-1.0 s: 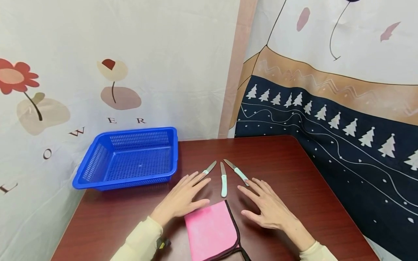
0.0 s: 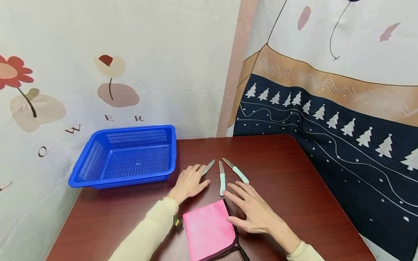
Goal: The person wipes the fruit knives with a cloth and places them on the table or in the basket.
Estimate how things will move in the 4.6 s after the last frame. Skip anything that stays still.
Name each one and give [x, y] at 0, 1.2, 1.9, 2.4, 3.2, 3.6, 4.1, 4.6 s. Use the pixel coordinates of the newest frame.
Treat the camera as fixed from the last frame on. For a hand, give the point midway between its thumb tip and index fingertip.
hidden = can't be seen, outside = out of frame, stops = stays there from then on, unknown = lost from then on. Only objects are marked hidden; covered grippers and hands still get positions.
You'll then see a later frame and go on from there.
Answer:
pink cloth with dark trim: [209, 230] [209, 230] [209, 230] [209, 230] [209, 230] [205, 239] [204, 234] [205, 228]
left hand: [202, 174] [195, 177] [195, 171] [198, 172] [193, 173] [190, 174] stops
right hand: [220, 206] [214, 210] [208, 218] [201, 230] [190, 246] [188, 248] [190, 242] [193, 233]

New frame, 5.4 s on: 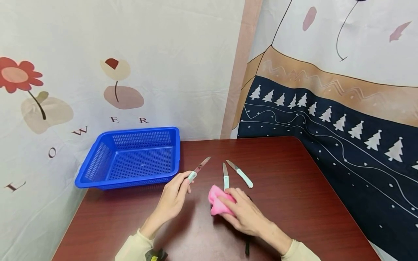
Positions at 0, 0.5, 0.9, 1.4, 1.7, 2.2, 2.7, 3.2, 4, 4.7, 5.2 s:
fruit knife with mint-green handle: [193, 175] [194, 176] [201, 177] [202, 179] [202, 181] stops
pink cloth with dark trim: [219, 201] [234, 175] [223, 174] [215, 177] [215, 177] [222, 171] [233, 160] [214, 177] [221, 170] [239, 157] [218, 176]
left hand: [185, 178] [188, 179] [195, 182] [198, 182] stops
right hand: [213, 207] [228, 180] [216, 180] [209, 183] [210, 182] [216, 178] [227, 168] [210, 182] [216, 177] [233, 164] [213, 181]

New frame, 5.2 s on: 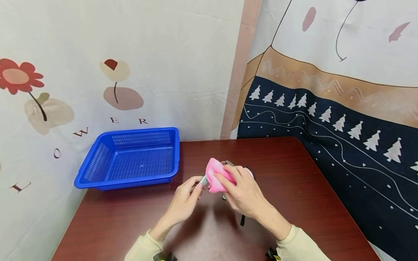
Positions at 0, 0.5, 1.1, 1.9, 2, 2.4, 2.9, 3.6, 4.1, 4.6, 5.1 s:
pink cloth with dark trim: [217, 176] [216, 176] [230, 163] [218, 173] [215, 176] [214, 177] [220, 171] [237, 157] [229, 162] [213, 178] [216, 176]
right hand: [213, 181] [211, 181] [225, 170] [214, 179] [212, 181] [210, 182] [216, 176] [232, 165] [224, 169] [210, 183] [211, 181]

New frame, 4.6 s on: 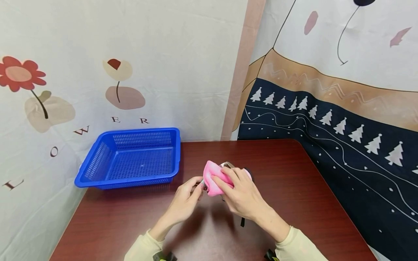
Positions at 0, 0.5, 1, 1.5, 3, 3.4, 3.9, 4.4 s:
pink cloth with dark trim: [214, 178] [217, 177] [225, 168] [238, 160] [214, 179] [215, 178] [225, 170] [240, 161]
left hand: [201, 185] [200, 186] [200, 186] [198, 186] [196, 178] stops
right hand: [211, 183] [212, 182] [221, 176] [233, 168] [211, 184] [212, 183] [221, 177] [234, 169]

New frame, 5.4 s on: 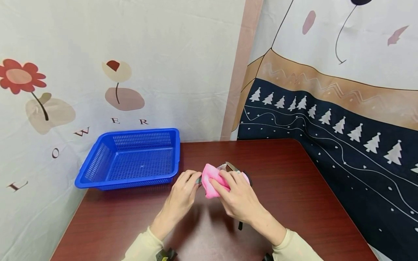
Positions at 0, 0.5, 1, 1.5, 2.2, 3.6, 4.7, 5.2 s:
pink cloth with dark trim: [212, 181] [217, 176] [236, 162] [237, 163] [213, 180] [225, 169] [221, 173] [228, 166]
right hand: [208, 186] [213, 181] [230, 170] [231, 170] [209, 186] [220, 177] [216, 179] [222, 174]

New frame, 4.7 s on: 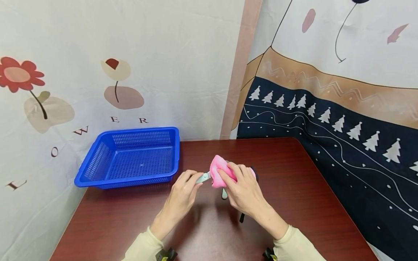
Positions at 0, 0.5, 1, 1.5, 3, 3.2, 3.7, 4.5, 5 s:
fruit knife with mint-green handle: [204, 178] [202, 178] [201, 177] [202, 178] [202, 179] [202, 180] [185, 169] [147, 146] [140, 146]
pink cloth with dark trim: [221, 172] [228, 165] [238, 158] [217, 175] [228, 167] [234, 163] [247, 163] [253, 165] [255, 166]
left hand: [197, 179] [195, 179] [194, 179] [195, 179] [195, 180] [194, 181] [176, 170] [141, 148] [132, 147]
right hand: [216, 178] [222, 173] [231, 165] [213, 181] [223, 174] [229, 170] [241, 169] [247, 172] [249, 173]

